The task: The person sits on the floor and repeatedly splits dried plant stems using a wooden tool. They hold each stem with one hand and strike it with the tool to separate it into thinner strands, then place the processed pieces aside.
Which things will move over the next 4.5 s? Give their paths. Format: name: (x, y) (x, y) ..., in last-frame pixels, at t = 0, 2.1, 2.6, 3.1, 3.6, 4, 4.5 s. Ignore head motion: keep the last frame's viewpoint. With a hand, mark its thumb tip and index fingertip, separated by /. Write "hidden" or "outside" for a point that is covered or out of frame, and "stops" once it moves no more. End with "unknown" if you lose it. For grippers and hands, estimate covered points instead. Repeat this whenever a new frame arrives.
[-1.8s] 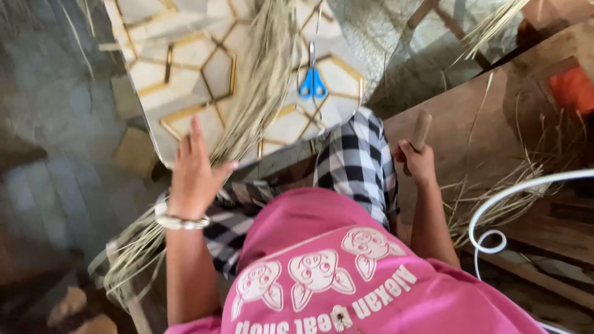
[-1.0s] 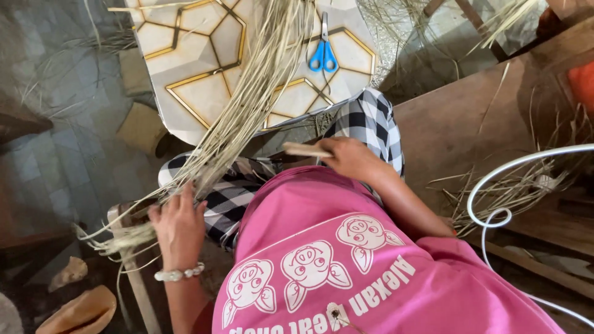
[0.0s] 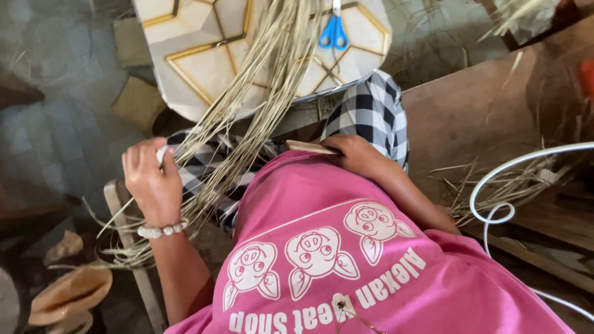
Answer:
flat wooden stick tool: (317, 148) (305, 27) (341, 125) (407, 137) (523, 71) (526, 70) (503, 76)
bundle of dried plant stems: (265, 82) (277, 64) stops
single dried plant stem: hidden (150, 140) (231, 150) (320, 161) (368, 141) (348, 100) (304, 90)
right hand: (323, 156)/(320, 148) (271, 56)/(270, 46) (305, 165)/(311, 152) (376, 181)/(360, 157) (495, 85)/(515, 56) (513, 63)/(529, 50) (479, 69)/(487, 61)

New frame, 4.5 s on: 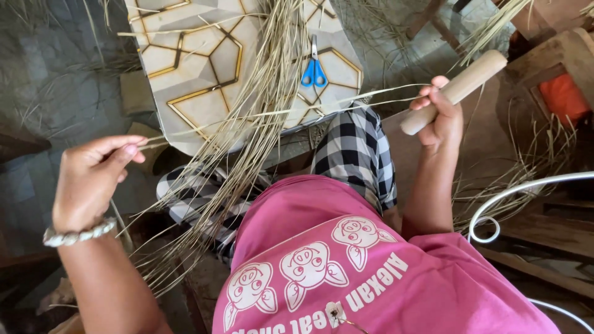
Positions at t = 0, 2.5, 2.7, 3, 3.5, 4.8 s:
flat wooden stick tool: (453, 92) (332, 121) (331, 138) (316, 156) (305, 162) (299, 160)
right hand: (432, 88)/(438, 81) (322, 144)/(318, 138) (326, 156)/(323, 151) (317, 168)/(314, 165) (308, 173)/(310, 168) (304, 171)/(302, 167)

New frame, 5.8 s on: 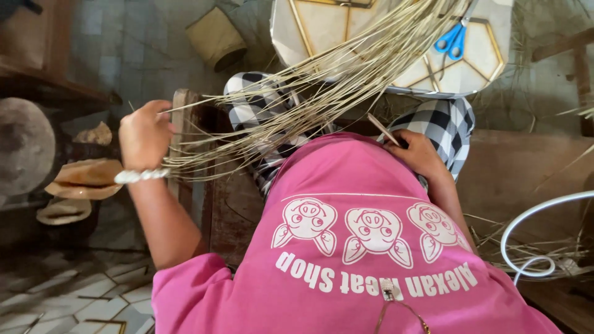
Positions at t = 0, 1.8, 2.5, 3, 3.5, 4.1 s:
flat wooden stick tool: (386, 132) (357, 151) (373, 122) (358, 133) (397, 132) (422, 59)
single dried plant stem: hidden (277, 167) (299, 158) hidden hidden (367, 98)
left hand: (166, 120)/(169, 106) (175, 157)/(188, 116) unknown
right hand: (383, 145)/(385, 136) (360, 141)/(352, 139) (374, 120)/(366, 113) (367, 121)/(355, 115) (392, 115)/(392, 102) (420, 59)/(424, 54)

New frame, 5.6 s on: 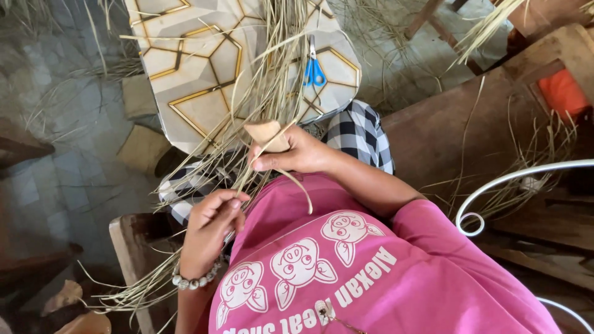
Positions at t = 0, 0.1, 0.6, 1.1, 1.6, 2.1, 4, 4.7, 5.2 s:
flat wooden stick tool: (269, 138) (276, 135) (339, 138) (448, 80) (402, 120) (457, 112) (302, 185) (343, 38) (325, 115)
single dried plant stem: (255, 160) (257, 158) (247, 212) (300, 162) (247, 163) (293, 178) (264, 183) (290, 141) (239, 141)
left hand: (236, 205)/(246, 199) (227, 205)/(237, 199) (181, 215)/(165, 191) (192, 245)/(199, 211) (107, 232)/(94, 219) (197, 182)/(204, 174) (246, 190)/(258, 187) (267, 209)/(272, 213) (235, 180)/(226, 175)
right hand: (256, 169)/(248, 161) (261, 159)/(254, 154) (322, 161)/(318, 156) (417, 79)/(414, 86) (385, 120)/(390, 126) (441, 117)/(434, 123) (278, 185)/(259, 167) (327, 28)/(319, 46) (299, 127)/(290, 121)

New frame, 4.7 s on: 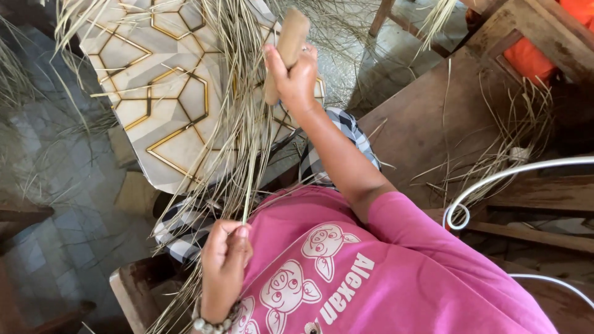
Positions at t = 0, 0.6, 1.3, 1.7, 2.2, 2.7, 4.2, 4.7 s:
flat wooden stick tool: (285, 56) (270, 135) (261, 64) (266, 145) (260, 116) (292, 84) (254, 215) (287, 106)
single dried plant stem: (253, 162) (201, 173) (241, 180) (203, 146) (235, 177) (208, 175) (220, 215) (242, 189)
left hand: (244, 233)/(251, 236) (203, 212)/(194, 209) (227, 246)/(229, 242) (194, 220)/(199, 213) (231, 232)/(239, 235) (207, 231)/(207, 232) (207, 234)/(209, 226) (226, 250)/(233, 248)
right hand: (265, 51)/(266, 67) (247, 151)/(238, 147) (269, 63)/(261, 41) (277, 146)/(253, 134) (229, 116)/(246, 118) (277, 89)/(265, 96) (234, 224)/(217, 206) (258, 101)/(283, 104)

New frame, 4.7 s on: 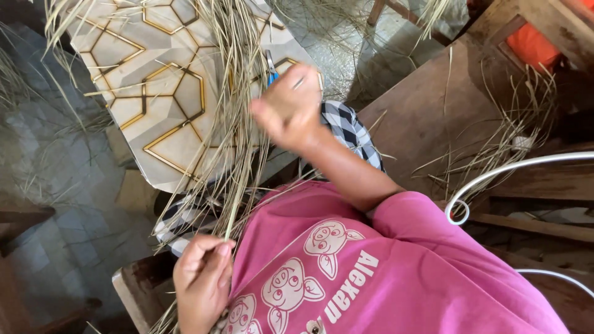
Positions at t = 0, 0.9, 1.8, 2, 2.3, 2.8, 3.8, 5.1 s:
flat wooden stick tool: (281, 104) (242, 161) (237, 165) (228, 150) (243, 132) (344, 50) (257, 130) (238, 146)
single dried plant stem: (239, 190) (238, 205) (189, 206) (161, 246) (154, 197) (273, 116) (267, 226) (173, 106)
left hand: (225, 252)/(232, 250) (242, 224)/(243, 224) (216, 195)/(222, 187) (213, 176)/(210, 172) (244, 175)/(227, 166) (219, 201)/(226, 199) (254, 171)/(259, 168) (175, 185)/(190, 183)
right hand: (251, 99)/(278, 102) (217, 170)/(212, 170) (238, 170)/(238, 165) (228, 170)/(230, 168) (224, 157)/(224, 153) (327, 32)/(322, 35) (247, 123)/(236, 137) (276, 124)/(272, 112)

